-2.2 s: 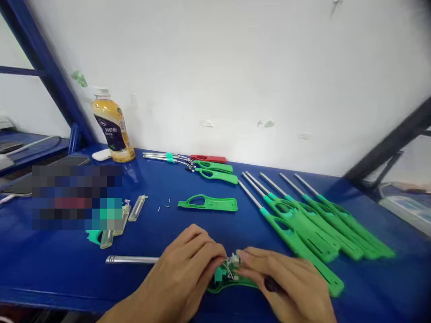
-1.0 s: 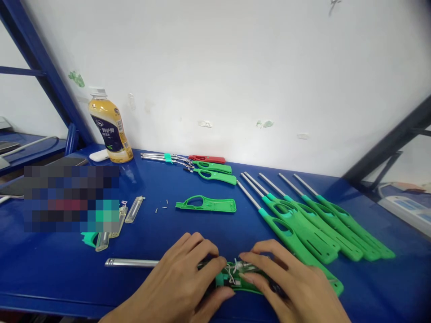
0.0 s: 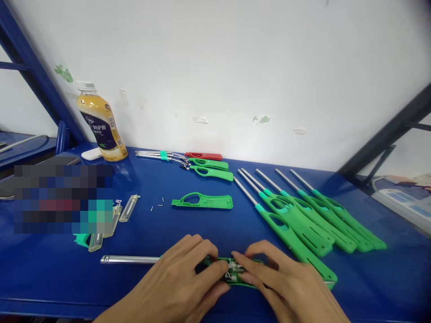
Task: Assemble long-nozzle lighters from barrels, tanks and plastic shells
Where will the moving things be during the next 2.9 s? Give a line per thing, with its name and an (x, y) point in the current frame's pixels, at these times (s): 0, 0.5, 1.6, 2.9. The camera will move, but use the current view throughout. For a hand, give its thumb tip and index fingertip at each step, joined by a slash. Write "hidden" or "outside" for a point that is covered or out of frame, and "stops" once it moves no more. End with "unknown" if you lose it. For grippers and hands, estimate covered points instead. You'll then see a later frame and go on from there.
green long-nozzle lighter: (228, 277) (228, 275) (212, 279) (223, 278)
green lighter cover shell: (205, 202) (205, 202) (232, 260) (230, 273)
left hand: (221, 278)/(225, 273) (219, 280)/(228, 277) (162, 250)/(197, 235) (179, 262)/(199, 260)
right hand: (252, 269)/(231, 257) (249, 272)/(232, 255) (260, 258)/(235, 248) (247, 279)/(237, 256)

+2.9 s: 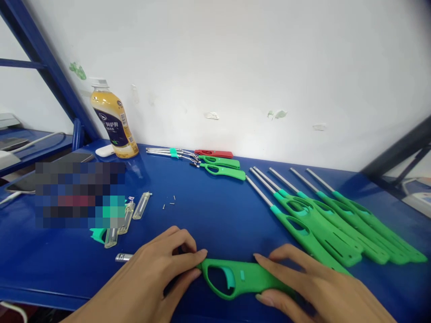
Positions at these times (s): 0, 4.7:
left hand: (193, 263)/(213, 261) (163, 208)/(167, 200)

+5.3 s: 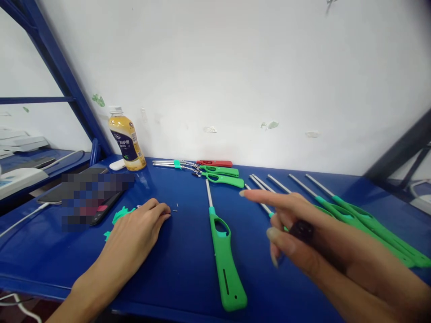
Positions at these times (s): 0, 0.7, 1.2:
small red-collared screwdriver: (303, 231) (279, 235) (267, 235)
left hand: (166, 212)/(168, 216) (218, 257)/(240, 251) (214, 257)/(239, 256)
right hand: (267, 227)/(244, 195) (280, 221)/(283, 206) (263, 219)/(270, 212)

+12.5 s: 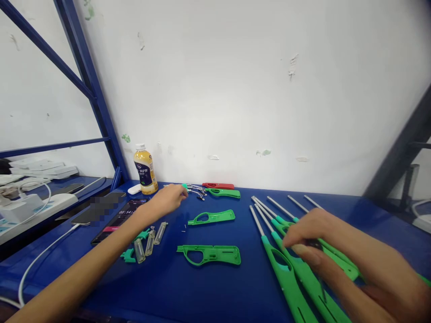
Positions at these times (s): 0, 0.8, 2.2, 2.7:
small red-collared screwdriver: (312, 246) (254, 283) hidden hidden
green lighter base shell: (213, 255) (213, 255) (211, 279) (208, 281)
metal barrel with teal collar and wires: (185, 188) hidden (168, 283) (169, 284)
right hand: (289, 243)/(283, 252) (173, 280)/(180, 286) (219, 293)/(219, 272) (220, 294)/(219, 274)

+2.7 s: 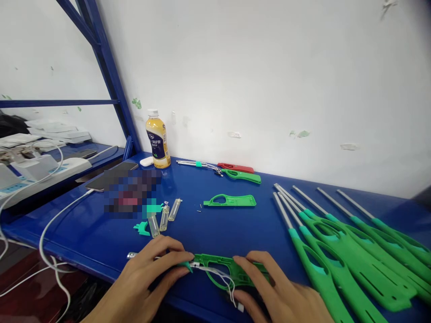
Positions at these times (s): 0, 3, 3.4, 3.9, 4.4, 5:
green lighter base shell: (229, 269) (236, 271) (242, 263) (243, 262) (244, 262) (249, 267)
metal barrel with teal collar and wires: (185, 265) (190, 259) (170, 245) stops
teal plastic trigger: (141, 229) (141, 229) (143, 228) (144, 228) (181, 219) (236, 265)
left hand: (183, 263)/(195, 256) (179, 258)/(206, 251) (154, 223)/(162, 215) (147, 210)/(147, 211) (169, 221)/(170, 218) (220, 253)/(226, 266)

